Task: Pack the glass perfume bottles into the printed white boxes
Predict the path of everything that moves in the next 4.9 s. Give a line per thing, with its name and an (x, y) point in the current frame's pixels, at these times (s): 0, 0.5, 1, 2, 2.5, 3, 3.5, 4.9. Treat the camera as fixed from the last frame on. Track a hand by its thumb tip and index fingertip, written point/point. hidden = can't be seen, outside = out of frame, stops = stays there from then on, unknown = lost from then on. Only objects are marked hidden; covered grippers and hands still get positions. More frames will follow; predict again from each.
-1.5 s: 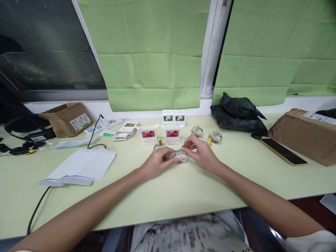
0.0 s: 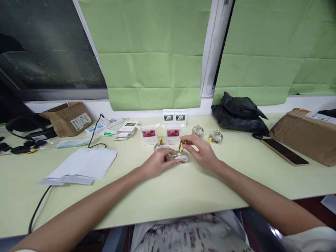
glass perfume bottle with pink label: (180, 157) (180, 158) (180, 158) (178, 158) (178, 158) (179, 158) (182, 150) (187, 145)
glass perfume bottle with pink label: (160, 146) (160, 146) (160, 146) (162, 148) (162, 148) (161, 148) (164, 149) (173, 146)
gold bottle cap: (181, 147) (180, 149) (180, 150) (180, 149) (180, 149) (180, 150) (183, 143) (190, 137)
left hand: (179, 160)/(177, 156) (180, 161)/(178, 156) (180, 160)/(178, 156) (160, 144)/(160, 139) (167, 149)/(160, 135) (167, 150)/(162, 139) (170, 151)/(165, 147) (164, 150)/(163, 142)
right hand: (186, 146)/(180, 141) (184, 150)/(179, 149) (184, 151)/(180, 150) (180, 157)/(179, 143) (179, 159)/(178, 146) (177, 161)/(180, 154) (181, 151)/(186, 150) (191, 142)/(194, 130)

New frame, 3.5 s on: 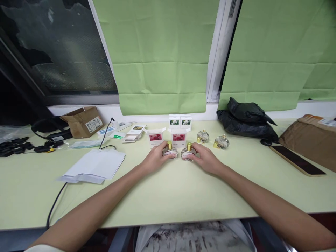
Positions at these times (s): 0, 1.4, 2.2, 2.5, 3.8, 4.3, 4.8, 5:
glass perfume bottle with pink label: (188, 154) (193, 149) (197, 147) stops
glass perfume bottle with pink label: (170, 153) (179, 149) (179, 149) (179, 149) hidden hidden hidden hidden
gold bottle cap: (189, 147) (196, 142) stops
white folded cardboard insert: (99, 162) (99, 162) (114, 160) (133, 162) (180, 165) (181, 165) (176, 158) (178, 153)
left hand: (176, 154)/(171, 150) (170, 153)/(169, 146) (131, 165)/(120, 164) (144, 167)/(136, 155) (176, 191)/(169, 145) (177, 180)/(175, 148) (174, 167)/(173, 150) (172, 163)/(171, 148)
right hand: (187, 155)/(192, 154) (196, 146)/(200, 134) (195, 152)/(195, 144) (193, 155)/(191, 148) (185, 160)/(186, 156) (182, 165)/(179, 154) (185, 164)/(180, 155) (186, 161)/(180, 154)

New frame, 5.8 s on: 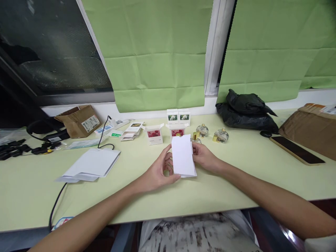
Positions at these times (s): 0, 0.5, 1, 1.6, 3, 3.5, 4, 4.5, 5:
white folded cardboard insert: (183, 156) (184, 154) (184, 148) (182, 146) (176, 147) (177, 148) (176, 148) (178, 149) (179, 145)
left hand: (181, 175)/(173, 143) (181, 173)/(171, 141) (172, 161)/(175, 144) (170, 159)/(173, 146) (174, 159)/(173, 147) (175, 159)/(174, 149) (175, 158)/(173, 148) (176, 161)/(174, 148) (177, 161)/(169, 137)
right hand: (184, 159)/(181, 149) (186, 152)/(180, 150) (189, 156)/(183, 145) (184, 162)/(182, 143) (188, 151)/(181, 147) (187, 152)/(189, 148) (185, 154)/(189, 155) (186, 155)/(191, 154) (188, 149)/(192, 147)

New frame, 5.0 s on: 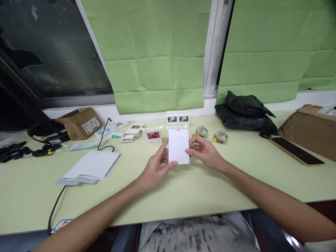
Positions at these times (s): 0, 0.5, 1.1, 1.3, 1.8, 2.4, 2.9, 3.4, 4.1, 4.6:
white folded cardboard insert: (178, 147) (177, 147) (180, 147) (180, 144) (185, 109) (179, 117) (176, 122) (176, 124) (176, 127) (176, 127)
left hand: (176, 163)/(168, 139) (172, 160)/(167, 139) (179, 169)/(171, 138) (178, 158)/(172, 133) (173, 136)/(175, 126) (166, 137)/(175, 132) (169, 136)/(175, 132) (169, 135)/(176, 131) (171, 135)/(173, 126) (170, 137)/(172, 124)
right hand: (187, 150)/(191, 148) (186, 153)/(190, 150) (188, 150)/(188, 139) (188, 147)/(188, 136) (190, 112)/(193, 105) (185, 119)/(185, 113) (182, 126)/(184, 122) (182, 122)/(180, 119) (182, 125)/(180, 128) (183, 125)/(181, 129)

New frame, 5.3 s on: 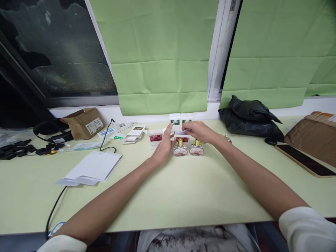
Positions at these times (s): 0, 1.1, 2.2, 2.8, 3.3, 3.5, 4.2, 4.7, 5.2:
white folded cardboard insert: (97, 165) (97, 165) (97, 165) (97, 165) (104, 163) (113, 162) (167, 162) (179, 159) (180, 164)
left hand: (176, 141)/(172, 124) (175, 140)/(172, 126) (173, 140)/(171, 124) (122, 139)/(116, 136) (120, 162)/(108, 159) (125, 161)/(112, 155) (163, 151)/(161, 142) (165, 144)/(171, 143) (167, 148)/(173, 149)
right hand: (187, 131)/(184, 134) (184, 130)/(183, 132) (183, 128)/(183, 129) (195, 127)/(190, 125) (189, 157)/(181, 156) (187, 161)/(178, 159) (180, 164)/(184, 156) (188, 154)/(192, 142) (191, 155)/(189, 145)

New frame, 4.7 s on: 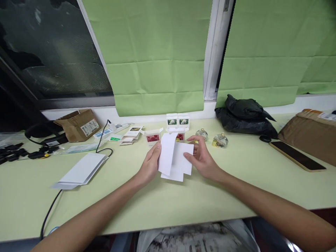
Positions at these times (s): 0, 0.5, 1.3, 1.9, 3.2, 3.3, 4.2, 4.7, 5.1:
white folded cardboard insert: (175, 158) (177, 163) (183, 152) (175, 151) (177, 148) (177, 148) (176, 151) (177, 153) (173, 150)
left hand: (162, 144)/(168, 143) (164, 148)/(170, 148) (180, 174)/(172, 142) (176, 162)/(173, 150) (171, 156)/(176, 153) (171, 156)/(177, 153) (167, 152)/(174, 155) (168, 154)/(175, 155) (166, 151)/(172, 153)
right hand: (185, 153)/(189, 141) (188, 155)/(186, 144) (184, 157)/(187, 148) (183, 160)/(183, 141) (185, 155)/(185, 140) (185, 155)/(186, 140) (189, 149)/(184, 146) (185, 153)/(184, 147) (182, 159)/(181, 155)

